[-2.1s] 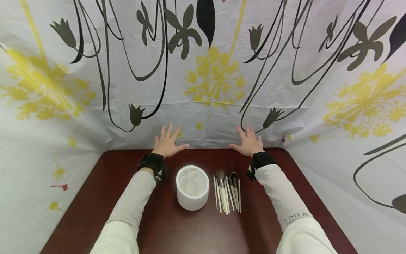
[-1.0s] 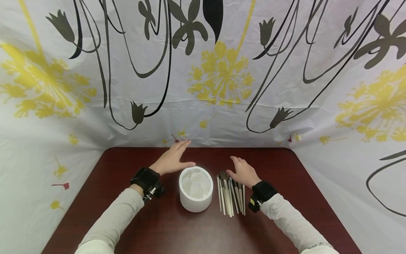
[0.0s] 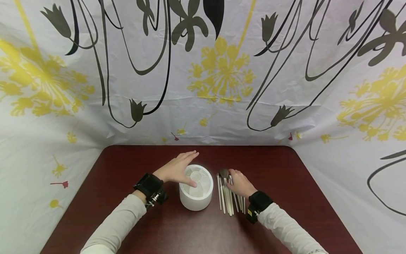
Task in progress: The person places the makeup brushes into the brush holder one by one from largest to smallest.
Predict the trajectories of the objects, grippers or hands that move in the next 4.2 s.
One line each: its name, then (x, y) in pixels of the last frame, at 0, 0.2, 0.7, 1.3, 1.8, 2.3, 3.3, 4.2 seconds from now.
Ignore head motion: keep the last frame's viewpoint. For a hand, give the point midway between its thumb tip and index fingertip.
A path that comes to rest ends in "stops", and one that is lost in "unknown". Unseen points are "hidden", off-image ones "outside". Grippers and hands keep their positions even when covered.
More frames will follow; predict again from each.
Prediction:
large fluffy powder brush: (227, 192) (227, 192) (227, 192) (227, 191) (227, 189) (228, 182) (224, 164) (213, 173)
left hand: (199, 169) (200, 173) (200, 179) stops
right hand: (230, 178) (229, 181) (229, 186) (229, 191) (230, 193) (232, 182) (226, 166) (216, 176)

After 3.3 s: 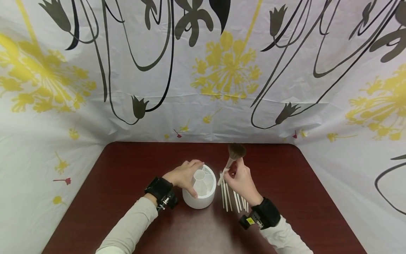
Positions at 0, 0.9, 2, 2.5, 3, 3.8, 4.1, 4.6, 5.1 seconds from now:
large fluffy powder brush: (229, 164) (218, 173) (213, 178) (213, 178) (215, 176) (205, 164) stops
right hand: (230, 166) (220, 176) (216, 181) (215, 181) (218, 181) (238, 179) (238, 181) (242, 183) (248, 183)

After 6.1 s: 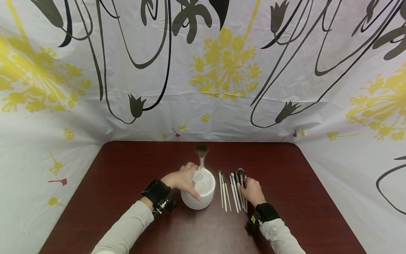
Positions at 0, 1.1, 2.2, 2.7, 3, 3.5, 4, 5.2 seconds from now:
medium brush with tan-tipped dark bristles: (243, 187) (242, 186) (241, 185) (239, 180) (238, 176) (233, 172) (229, 170) (220, 169)
right hand: (245, 185) (245, 187) (245, 186) (243, 181) (241, 176) (238, 172) (234, 170) (224, 170)

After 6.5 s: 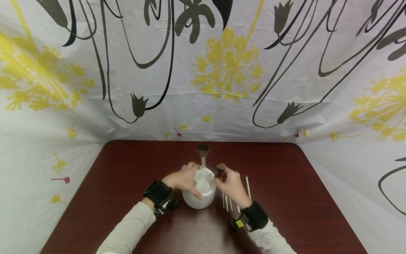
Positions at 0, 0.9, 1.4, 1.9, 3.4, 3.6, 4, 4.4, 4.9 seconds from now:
medium brush with tan-tipped dark bristles: (215, 176) (213, 180) (208, 169) stops
left hand: (204, 183) (204, 183) (204, 183) (203, 180) (197, 180) stops
right hand: (219, 178) (217, 182) (223, 178) (241, 176) (243, 186) stops

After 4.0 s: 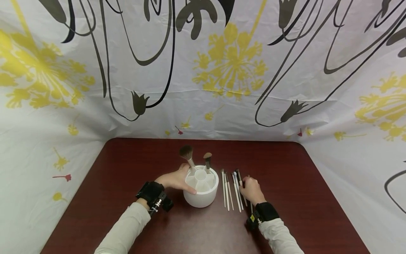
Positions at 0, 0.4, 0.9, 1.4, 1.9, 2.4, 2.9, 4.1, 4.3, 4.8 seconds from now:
small flat dark-bristled brush: (242, 188) (242, 187) (242, 187) (242, 185) (242, 182) (240, 177) (235, 175) (224, 169) (221, 169) (218, 171)
right hand: (245, 187) (245, 187) (245, 187) (245, 184) (244, 181) (243, 177) (238, 175) (228, 170) (225, 170) (221, 171)

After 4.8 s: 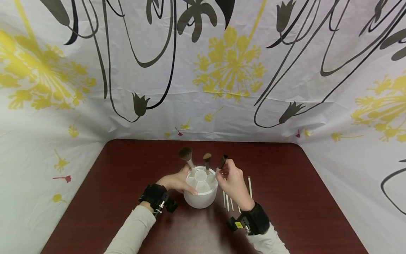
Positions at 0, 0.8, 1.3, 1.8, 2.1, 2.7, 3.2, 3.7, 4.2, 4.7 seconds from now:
small flat dark-bristled brush: (218, 171) (217, 177) (215, 182) stops
left hand: (196, 179) (197, 179) (197, 180) (197, 179) (197, 180) (199, 180) (199, 179) (196, 180) (197, 185) (195, 188)
right hand: (222, 170) (219, 176) (217, 179) (217, 180) (216, 180) (229, 178) (241, 181) (232, 188) (227, 188) (226, 189)

